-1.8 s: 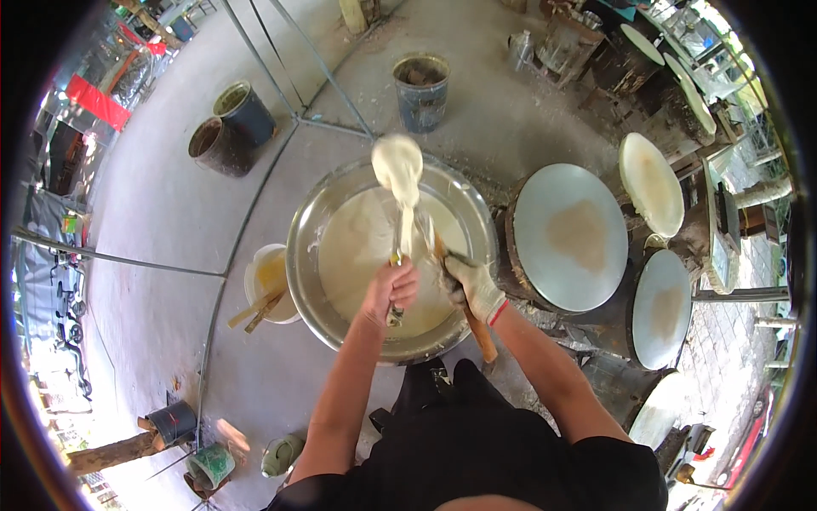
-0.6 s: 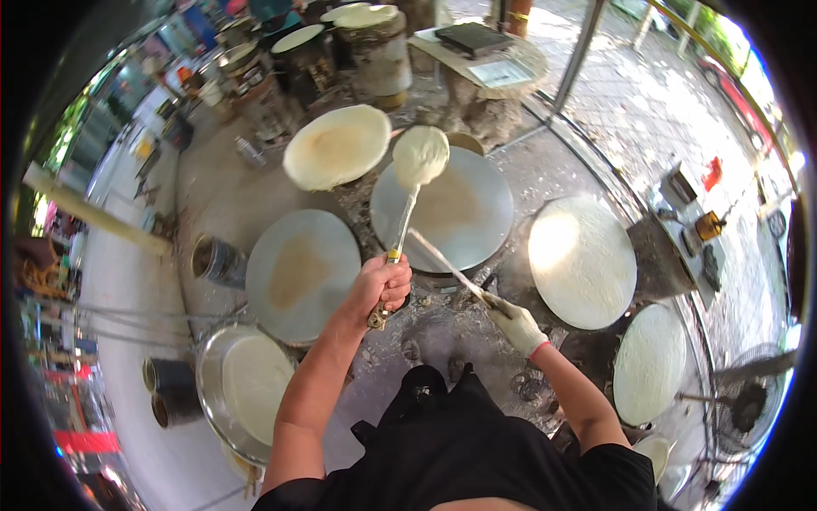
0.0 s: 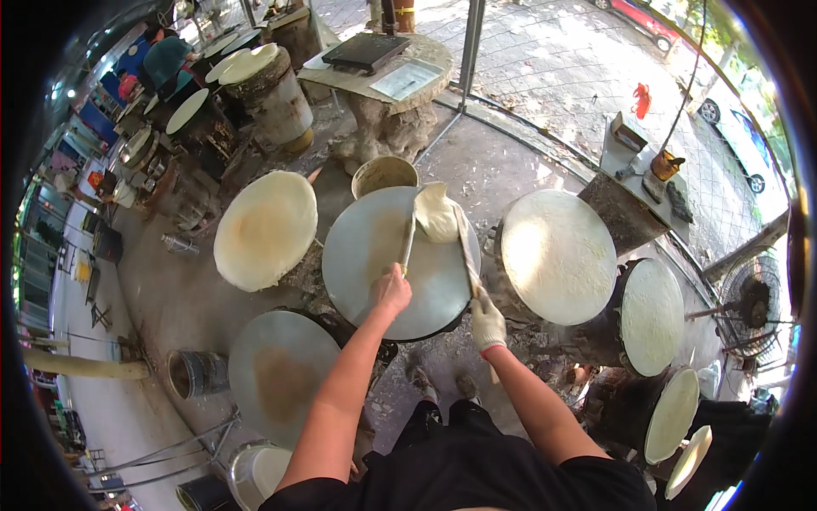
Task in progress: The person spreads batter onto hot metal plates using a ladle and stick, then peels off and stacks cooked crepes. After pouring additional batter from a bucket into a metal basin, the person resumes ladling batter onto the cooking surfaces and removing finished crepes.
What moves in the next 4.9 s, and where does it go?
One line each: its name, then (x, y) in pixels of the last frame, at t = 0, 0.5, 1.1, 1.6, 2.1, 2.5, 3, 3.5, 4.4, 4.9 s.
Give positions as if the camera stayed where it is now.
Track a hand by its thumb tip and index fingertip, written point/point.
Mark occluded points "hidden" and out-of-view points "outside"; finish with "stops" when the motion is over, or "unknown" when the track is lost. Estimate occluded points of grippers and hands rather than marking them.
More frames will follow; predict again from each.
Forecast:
long-handled metal ladle: (411, 238) (364, 229) (328, 250) (316, 288) (288, 290) (307, 321) (384, 366) (390, 367) (240, 433) (264, 465)
long wooden spreading stick: (472, 278) (436, 262) (408, 251) (430, 238) (395, 264) (395, 272) (402, 280) (439, 279) (378, 363) (398, 361)
left hand: (404, 281)/(398, 270) (351, 278)/(348, 269) (303, 306)/(306, 277) (293, 348)/(294, 324) (319, 342)/(322, 338) (353, 366)/(349, 368) (414, 419)/(403, 415) (414, 419)/(400, 412) (294, 482)/(295, 479) (305, 507)/(305, 499)
right hand: (473, 301)/(479, 291) (441, 279)/(439, 272) (422, 269)/(420, 264) (430, 262)/(431, 257) (412, 267)/(413, 273) (422, 263)/(424, 270) (431, 264)/(428, 269) (456, 276)/(457, 281) (374, 378)/(379, 371) (401, 373)/(404, 367)

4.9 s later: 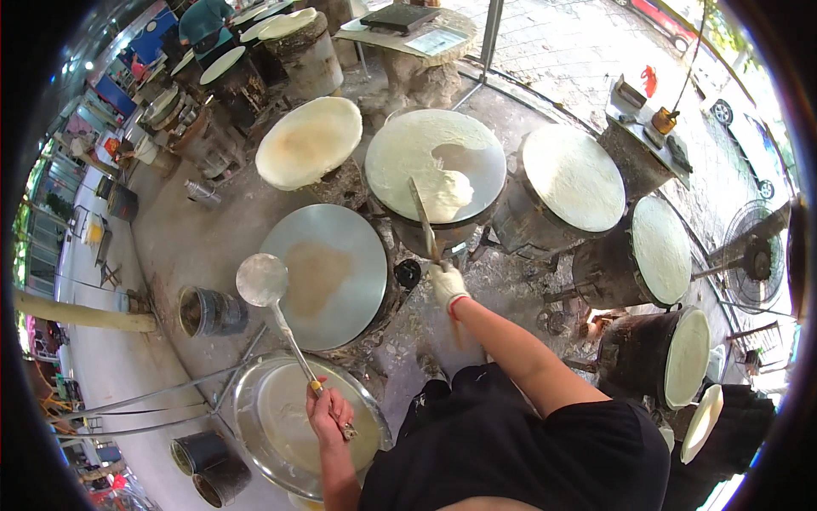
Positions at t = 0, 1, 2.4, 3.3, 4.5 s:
long-handled metal ladle: (286, 332) (425, 261) (451, 256) (445, 185) (305, 248)
long wooden spreading stick: (433, 253) (491, 245) (478, 181) (501, 189) (368, 261)
left hand: (323, 392)/(325, 382) (468, 328)/(461, 317) (462, 301)/(467, 297) (462, 227)/(461, 239) (317, 294)/(308, 287)
right hand: (435, 263)/(437, 262) (508, 247)/(505, 245) (488, 185)/(483, 184) (509, 207)/(503, 202) (377, 273)/(378, 267)

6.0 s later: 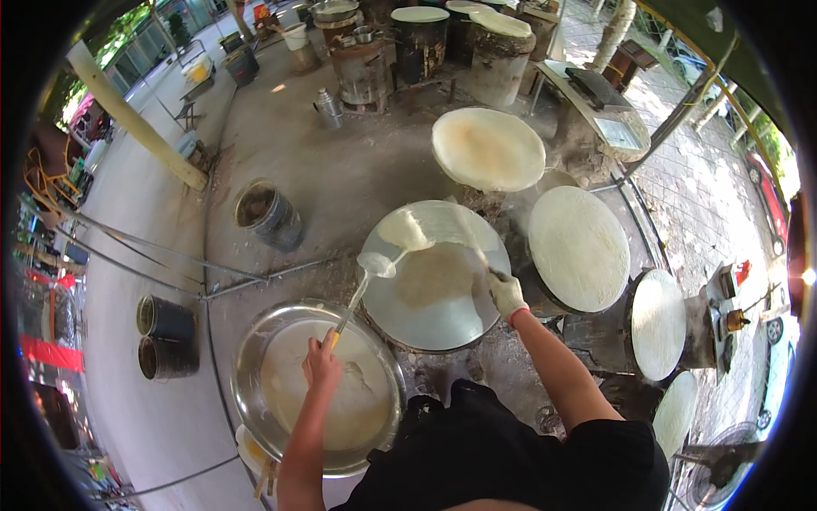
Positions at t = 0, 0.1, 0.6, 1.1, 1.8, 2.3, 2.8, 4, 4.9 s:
long-handled metal ladle: (355, 300) (349, 298) (311, 340) (315, 416) (342, 438) (318, 438) (290, 469) (381, 449) (416, 419)
long wooden spreading stick: (490, 268) (439, 264) (439, 286) (465, 265) (455, 298) (484, 328) (402, 372) (480, 362) (507, 292)
left hand: (329, 357)/(331, 329) (337, 359)/(334, 333) (350, 379)/(348, 370) (355, 438)/(351, 429) (379, 457)/(375, 448) (343, 467)/(345, 458) (312, 497)/(316, 488) (400, 483)/(404, 475) (439, 462)/(440, 452)
right hand: (467, 284)/(464, 282) (458, 281)/(455, 279) (461, 286)/(455, 286) (466, 275)/(467, 279) (479, 284)/(483, 289) (492, 349)/(489, 353) (397, 387)/(399, 379) (486, 376)/(484, 370) (521, 306)/(518, 305)

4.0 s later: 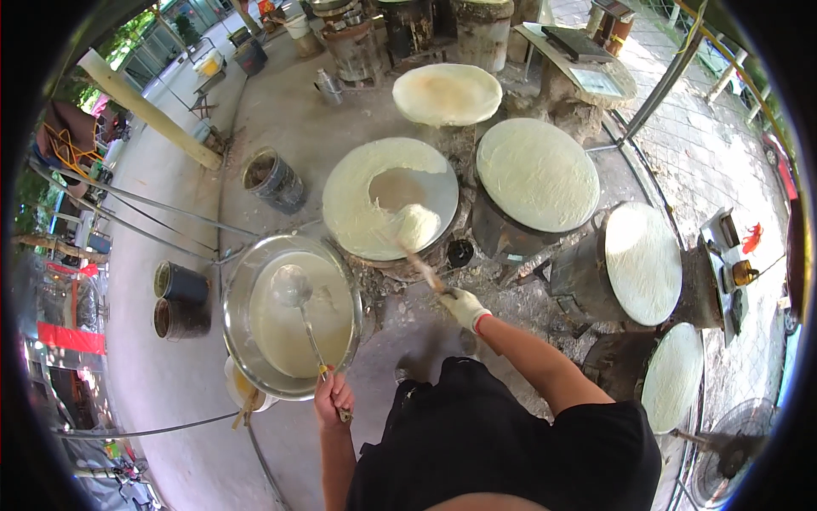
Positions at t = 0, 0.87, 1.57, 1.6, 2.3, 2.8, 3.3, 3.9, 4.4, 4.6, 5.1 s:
long-handled metal ladle: (310, 335) (340, 303) (322, 297) (321, 297) (338, 285) (366, 299) (358, 261) (352, 271) (485, 356) (553, 402) (601, 472)
long wooden spreading stick: (434, 281) (457, 210) (455, 225) (451, 232) (422, 206) (428, 209) (457, 240) (416, 274) (587, 449) outside outside
thin round cooked crepe: (651, 473) (651, 473) (651, 473) (651, 473) (651, 473) (651, 473) (651, 473) (651, 473) (651, 473) (651, 473) (624, 491)
left hand: (326, 378)/(330, 369) (359, 353)/(363, 345) (331, 340)/(336, 334) (331, 340)/(336, 334) (346, 326)/(351, 322) (376, 335)/(381, 332) (383, 288)/(382, 301) (353, 304)/(349, 320) (458, 376)/(454, 378) (522, 416)/(520, 418) (578, 481)/(576, 483)
right hand: (439, 294)/(441, 291) (471, 223)/(471, 224) (452, 236)/(457, 229) (453, 248)/(457, 240) (432, 211)/(434, 210) (438, 210)/(440, 207) (454, 253)/(451, 253) (433, 290)/(433, 279) (577, 450)/(574, 447) outside outside

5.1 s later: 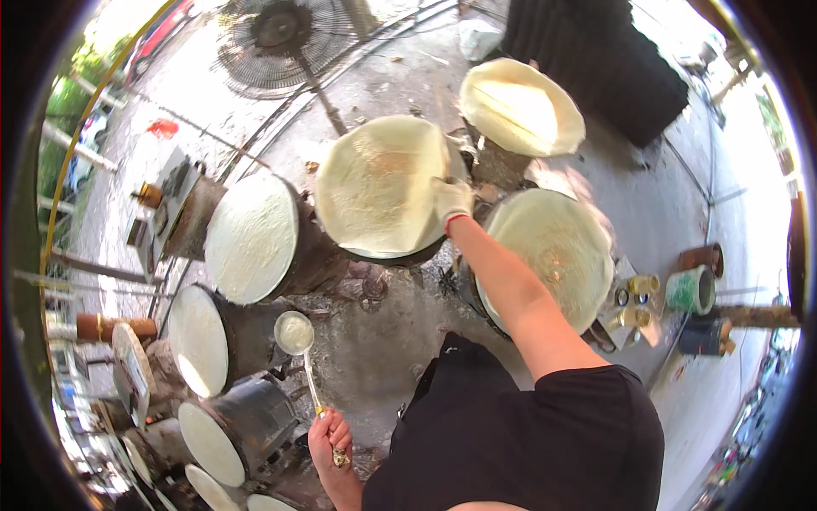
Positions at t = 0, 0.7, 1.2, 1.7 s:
long-handled metal ladle: (310, 378) (357, 355) (344, 379) (340, 371)
long wooden spreading stick: (448, 185) (602, 301) (616, 275) (620, 100)
thin round cooked crepe: (383, 185) (544, 124) stops
thin round cooked crepe with browned center: (551, 259) (535, 260) (541, 255) (556, 190)
left hand: (327, 414)/(330, 412) (350, 386)/(352, 391) (344, 404)/(343, 408) (349, 395)/(348, 401)
right hand: (435, 181)/(440, 184) (592, 302)/(591, 304) (596, 292)/(596, 290) (625, 148)/(619, 142)

